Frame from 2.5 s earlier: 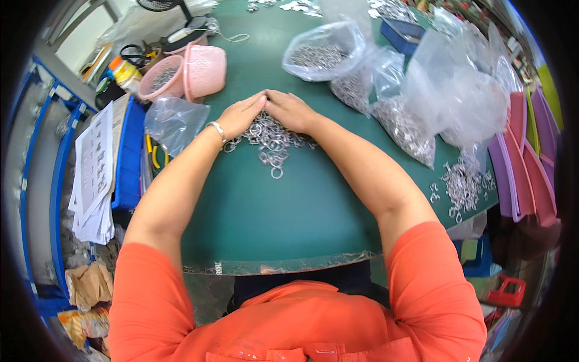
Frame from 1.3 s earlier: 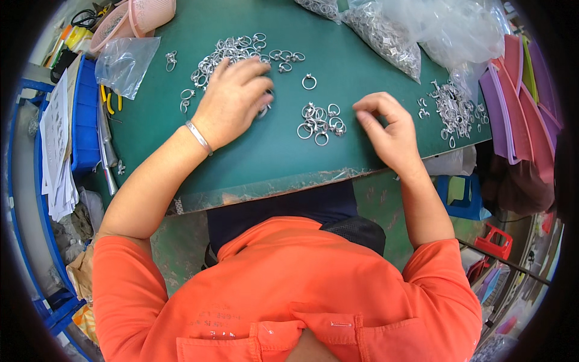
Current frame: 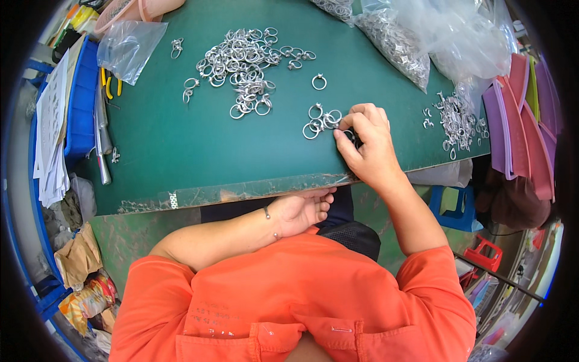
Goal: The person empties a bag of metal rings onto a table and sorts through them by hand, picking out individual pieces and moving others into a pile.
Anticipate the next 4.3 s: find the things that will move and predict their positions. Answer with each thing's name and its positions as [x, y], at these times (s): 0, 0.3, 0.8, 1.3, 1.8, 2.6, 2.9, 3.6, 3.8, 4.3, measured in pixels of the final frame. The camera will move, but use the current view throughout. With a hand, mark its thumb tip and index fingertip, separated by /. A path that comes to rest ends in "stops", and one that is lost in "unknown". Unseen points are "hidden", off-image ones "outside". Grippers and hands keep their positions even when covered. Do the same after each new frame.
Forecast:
handful of silver rings: [327, 124] [340, 126] [336, 123] [324, 166] [313, 202] stops
cluster of silver rings: [252, 100] [252, 100] [252, 100] [252, 100] [264, 104] [311, 114] [312, 114] [312, 120] [317, 123] [333, 132]
left hand: [326, 190]/[333, 189] [327, 186]/[333, 188] [322, 179]/[334, 184] [311, 181]/[337, 183] stops
right hand: [340, 134]/[345, 129] [345, 131]/[347, 123] [326, 126]/[326, 106] [300, 210]/[289, 206] [272, 118]/[261, 96] [350, 134]/[346, 114] [341, 146]/[336, 115] [331, 127]/[325, 116] [335, 130]/[332, 119] [349, 122]/[343, 109]

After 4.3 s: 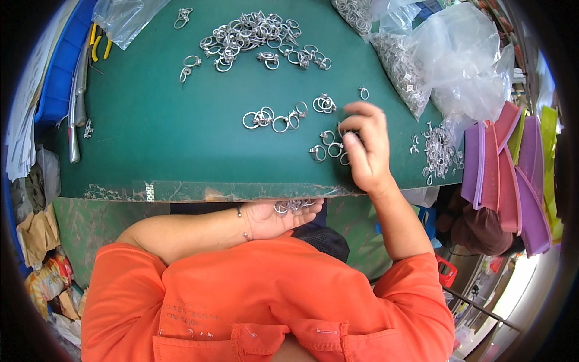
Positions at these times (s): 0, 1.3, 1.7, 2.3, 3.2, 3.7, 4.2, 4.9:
handful of silver rings: [294, 206] [296, 205] [297, 205] [297, 205] [297, 205] [297, 204] [314, 207] outside
cluster of silver rings: [329, 143] [327, 154] [321, 158] [314, 143] [314, 143] [313, 149] [313, 179] hidden
right hand: [347, 136]/[343, 123] [316, 126]/[302, 110] [292, 137]/[286, 116] [281, 75]/[283, 63] [287, 88]/[266, 71] [291, 133]/[272, 113] [308, 203]/[302, 181] outside

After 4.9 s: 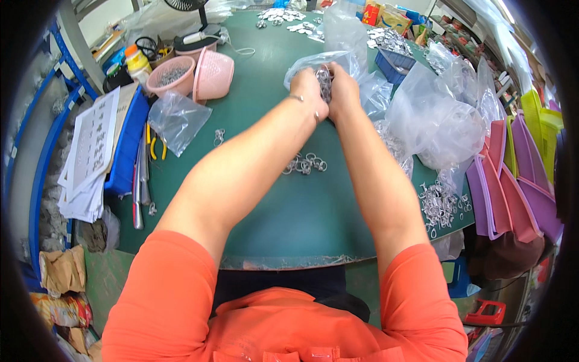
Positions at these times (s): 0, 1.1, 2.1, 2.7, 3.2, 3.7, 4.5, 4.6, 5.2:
pile of silver rings: [300, 164] [257, 172] [248, 177] stops
small bunch of silver rings: hidden [311, 205] [313, 209] [307, 206] [315, 180] [309, 175] [332, 91] [320, 68] hidden
left hand: [307, 73]/[323, 71] [278, 181]/[280, 170] [249, 238]/[249, 231] [252, 240]/[252, 233] [253, 241]/[254, 235] [253, 241]/[253, 235] [254, 241]/[253, 235] [254, 240]/[253, 234] [273, 244]/[263, 205]
right hand: [326, 66]/[318, 69] [347, 198]/[343, 190] [326, 210]/[317, 201] [297, 214]/[297, 196] [305, 190]/[307, 164] [298, 180]/[298, 163] [320, 97]/[320, 94] [316, 72]/[315, 66] [295, 211]/[277, 190]

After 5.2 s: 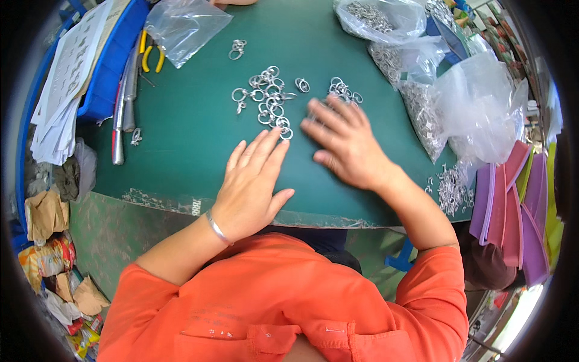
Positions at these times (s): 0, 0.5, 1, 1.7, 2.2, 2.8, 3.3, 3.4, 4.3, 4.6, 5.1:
small bunch of silver rings: hidden [328, 168] [329, 168] [335, 168] [326, 172] [323, 183] [314, 191] [317, 189] [331, 135] [347, 123] [375, 102]
single silver ring: hidden hidden hidden hidden hidden [307, 190] [307, 190] [305, 187] [222, 92] [119, 137] [140, 143]
left hand: [286, 192]/[286, 143] [287, 201]/[292, 161] [286, 201]/[292, 161] unknown
right hand: [319, 156]/[305, 126] [384, 146]/[380, 136] [358, 167]/[361, 158] [351, 164]/[354, 151] [335, 146]/[335, 132] [331, 177]/[326, 165] [313, 199]/[311, 175] [310, 194]/[308, 178] [319, 136]/[323, 124] [326, 179]/[331, 169] [352, 96]/[356, 95]

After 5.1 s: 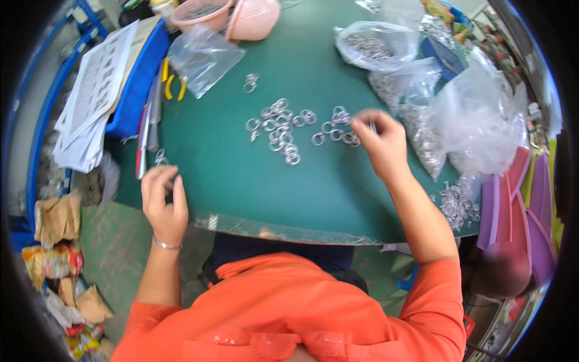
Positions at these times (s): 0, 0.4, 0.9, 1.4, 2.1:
small bunch of silver rings: [372, 128] [372, 49] hidden hidden hidden
loose group of silver rings: [338, 129] [338, 129] [329, 173] [335, 185] [317, 186]
left hand: [175, 178]/[174, 170] [187, 183]/[190, 178] [243, 202]/[238, 169] [273, 198]/[278, 179] [273, 205]/[275, 188]
right hand: [352, 124]/[355, 122] [361, 52]/[363, 48] [323, 189]/[317, 164] [346, 200]/[344, 188] [345, 149]/[341, 128]

